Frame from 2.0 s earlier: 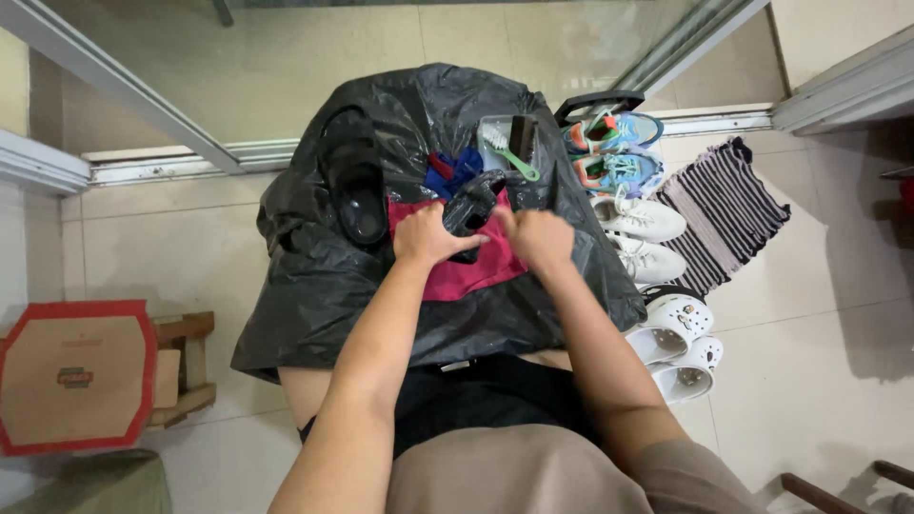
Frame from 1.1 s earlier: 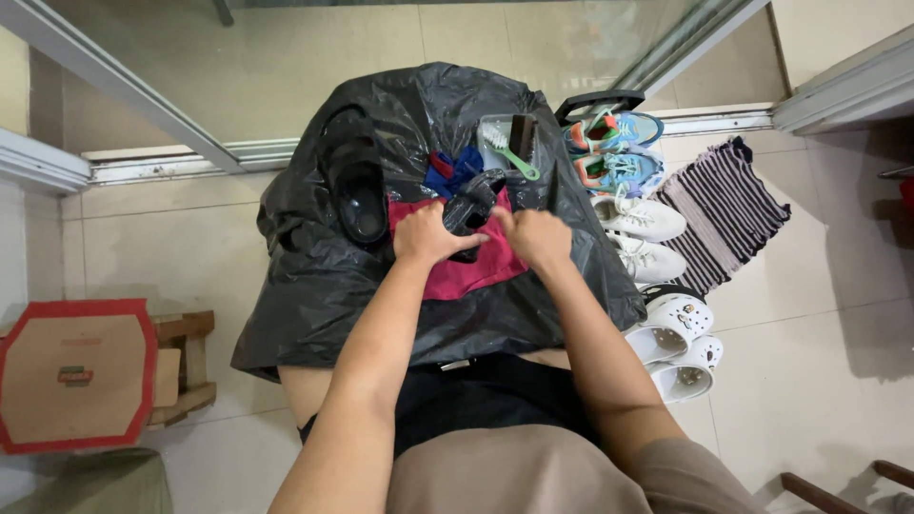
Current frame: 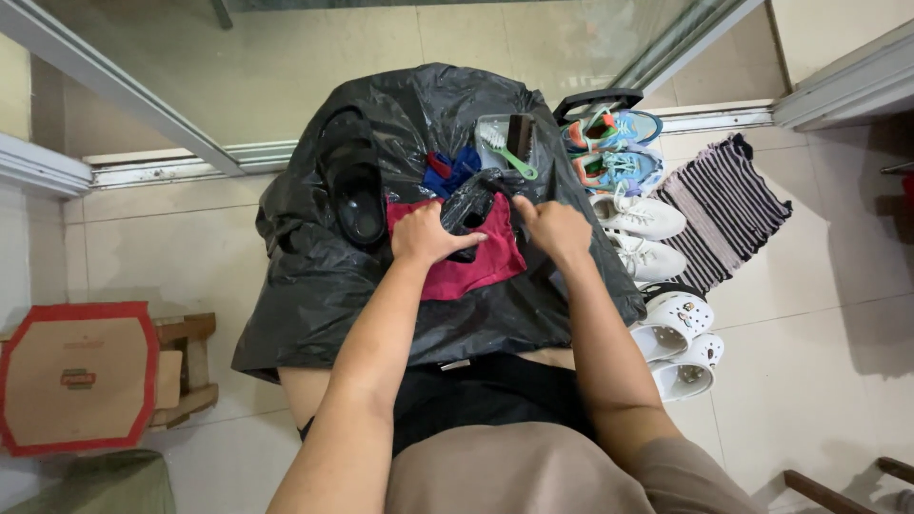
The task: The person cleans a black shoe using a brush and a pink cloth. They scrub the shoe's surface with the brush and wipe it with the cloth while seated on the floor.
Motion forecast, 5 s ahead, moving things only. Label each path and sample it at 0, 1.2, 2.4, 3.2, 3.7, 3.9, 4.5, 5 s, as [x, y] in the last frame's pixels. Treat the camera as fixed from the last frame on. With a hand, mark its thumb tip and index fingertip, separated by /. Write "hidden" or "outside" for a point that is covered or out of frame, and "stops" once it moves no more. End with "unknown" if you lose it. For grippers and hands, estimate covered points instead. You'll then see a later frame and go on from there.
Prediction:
thin black scrubbing brush: [508, 191] [504, 190] [508, 192] [497, 203] [493, 205] [482, 217] [487, 208] [495, 218]
right hand: [519, 201]/[532, 229] [514, 199]/[527, 229] [518, 200]/[530, 230] [506, 210]/[521, 236] [504, 212]/[517, 237] [494, 219]/[511, 245] [499, 211]/[514, 236] [499, 223]/[509, 229]

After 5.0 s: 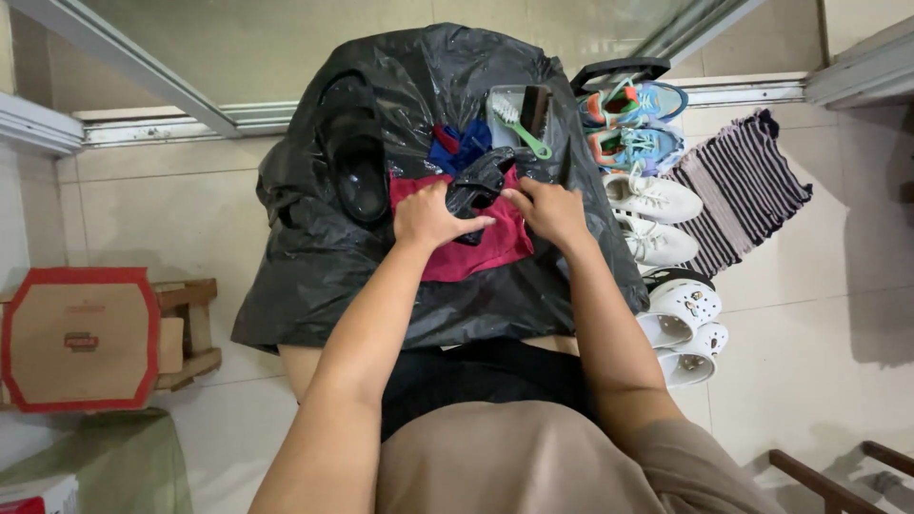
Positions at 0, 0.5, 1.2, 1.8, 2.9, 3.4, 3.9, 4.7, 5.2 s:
black slide sandal: [477, 184] [481, 185] [479, 183] [483, 203] [490, 200] [493, 193] stops
thin black scrubbing brush: [506, 187] [535, 170] [521, 169] [530, 177] [525, 181] [533, 127] [530, 113] [546, 122] [548, 120]
left hand: [487, 224]/[444, 199] [491, 227]/[448, 204] [489, 229]/[444, 204] [444, 228]/[445, 200] [445, 217]/[453, 195] stops
right hand: [510, 192]/[519, 199] [514, 173]/[547, 175] [496, 180]/[528, 181] [507, 181]/[543, 187] [524, 181]/[551, 195] [552, 134]/[560, 137] [539, 134]/[540, 130] [572, 131]/[574, 129] [565, 139]/[563, 138]

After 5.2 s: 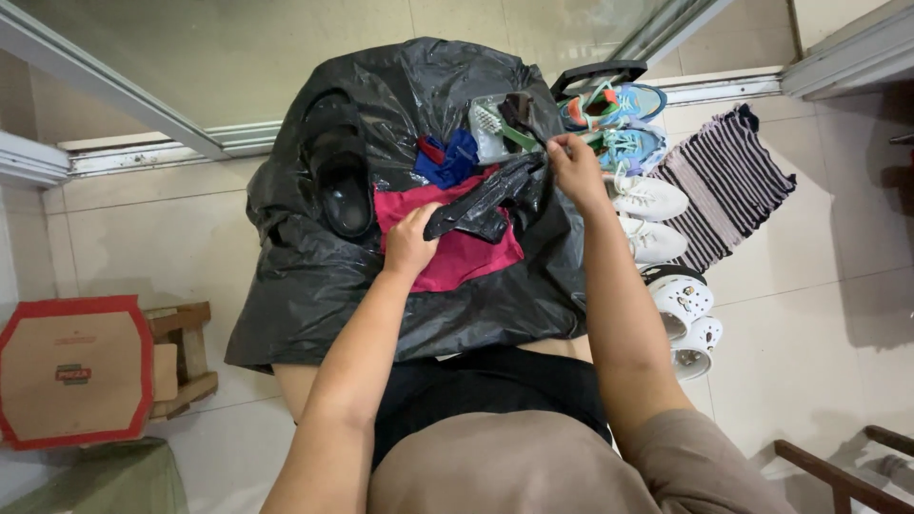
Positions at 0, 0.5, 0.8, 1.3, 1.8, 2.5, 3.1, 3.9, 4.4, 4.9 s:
thin black scrubbing brush: [533, 128] [522, 207] [511, 212] [537, 185] [510, 205] [516, 192] [509, 198] [523, 186] [534, 177] [508, 198]
right hand: [550, 146]/[548, 145] [503, 207]/[531, 202] [493, 216]/[519, 210] [522, 185]/[551, 184] [483, 209]/[513, 202] [495, 195]/[526, 196] [487, 199]/[516, 201] [506, 188]/[532, 193] [521, 176]/[549, 183] [486, 201]/[514, 200]

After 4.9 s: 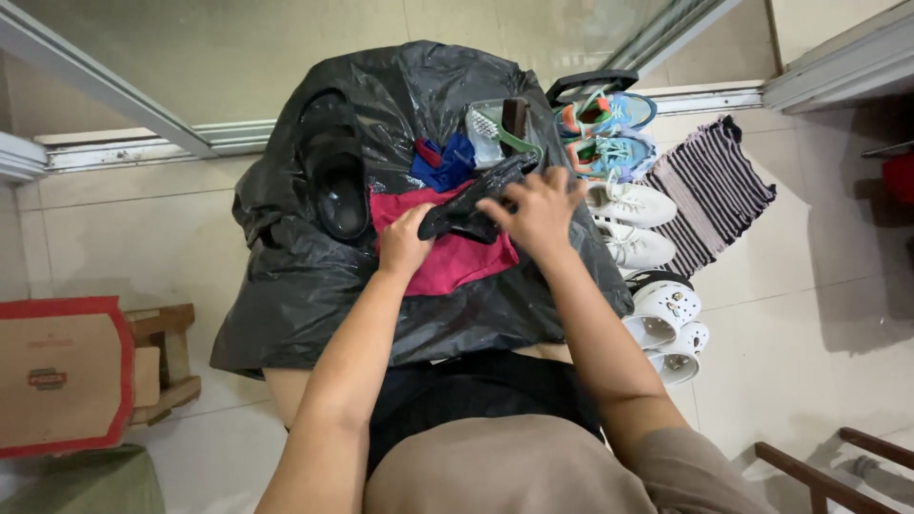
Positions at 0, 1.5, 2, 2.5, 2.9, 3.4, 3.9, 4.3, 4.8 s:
thin black scrubbing brush: [503, 200] [522, 180] [500, 206] [528, 178] [523, 182] [489, 216] [509, 197] [519, 188] [514, 196]
right hand: [481, 203]/[509, 202] [515, 177]/[531, 176] [486, 209]/[498, 200] [526, 178]/[541, 175] [527, 186]/[541, 181] [486, 220]/[495, 213] [516, 198]/[531, 195] stops

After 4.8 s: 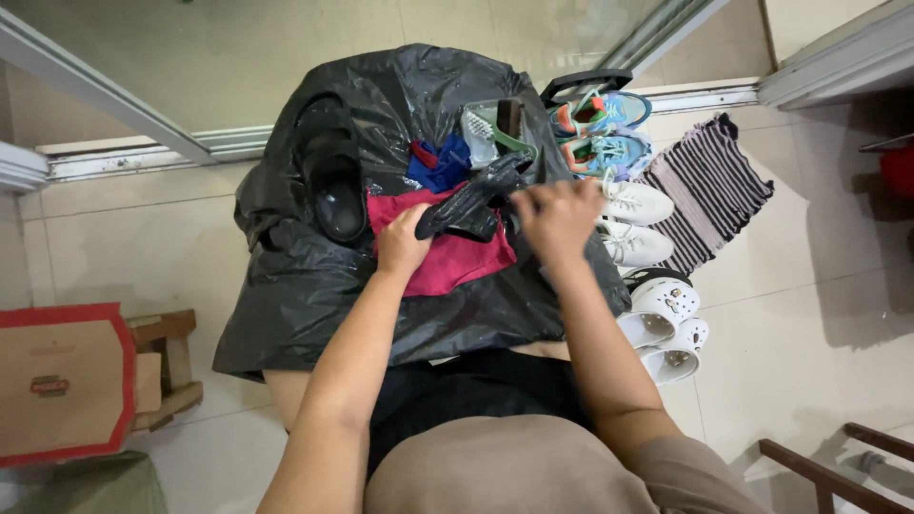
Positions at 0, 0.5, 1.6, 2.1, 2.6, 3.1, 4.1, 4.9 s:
thin black scrubbing brush: [510, 197] [491, 205] [537, 177] [536, 178] [525, 183] [499, 203] [522, 175] [538, 170]
right hand: [516, 196]/[529, 193] [496, 208]/[510, 203] [547, 182]/[561, 182] [547, 184]/[562, 183] [536, 190]/[551, 189] [506, 205]/[523, 202] [531, 175]/[548, 179] [547, 176]/[561, 178]

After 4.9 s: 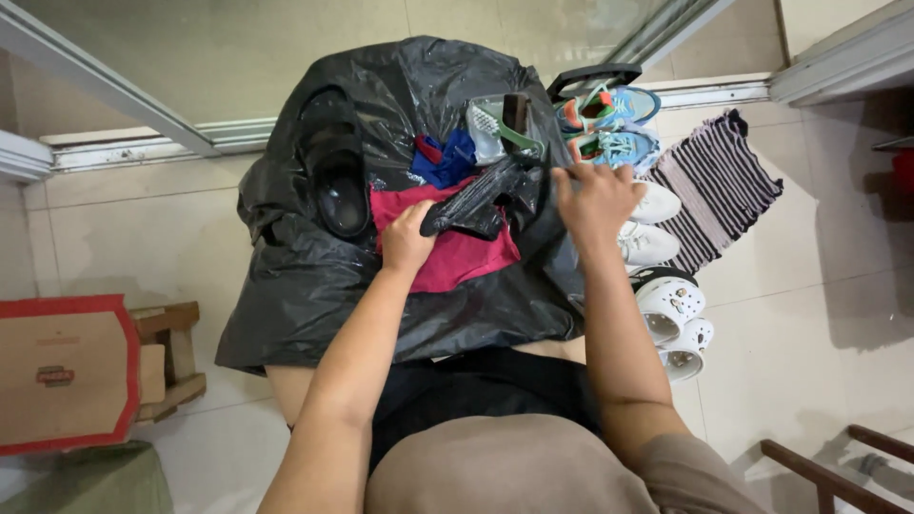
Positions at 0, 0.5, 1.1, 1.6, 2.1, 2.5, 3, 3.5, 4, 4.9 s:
thin black scrubbing brush: [547, 166] [554, 165] [496, 209] [512, 191] [520, 165] [512, 164] [505, 160] [520, 151] [513, 152] [486, 177]
right hand: [556, 172]/[571, 174] [564, 171]/[580, 172] [501, 214]/[515, 210] [497, 197]/[514, 193] [496, 170]/[525, 165] [489, 179]/[515, 156] [483, 178]/[512, 142] [496, 164]/[529, 128] [486, 167]/[525, 128] [459, 190]/[501, 155]

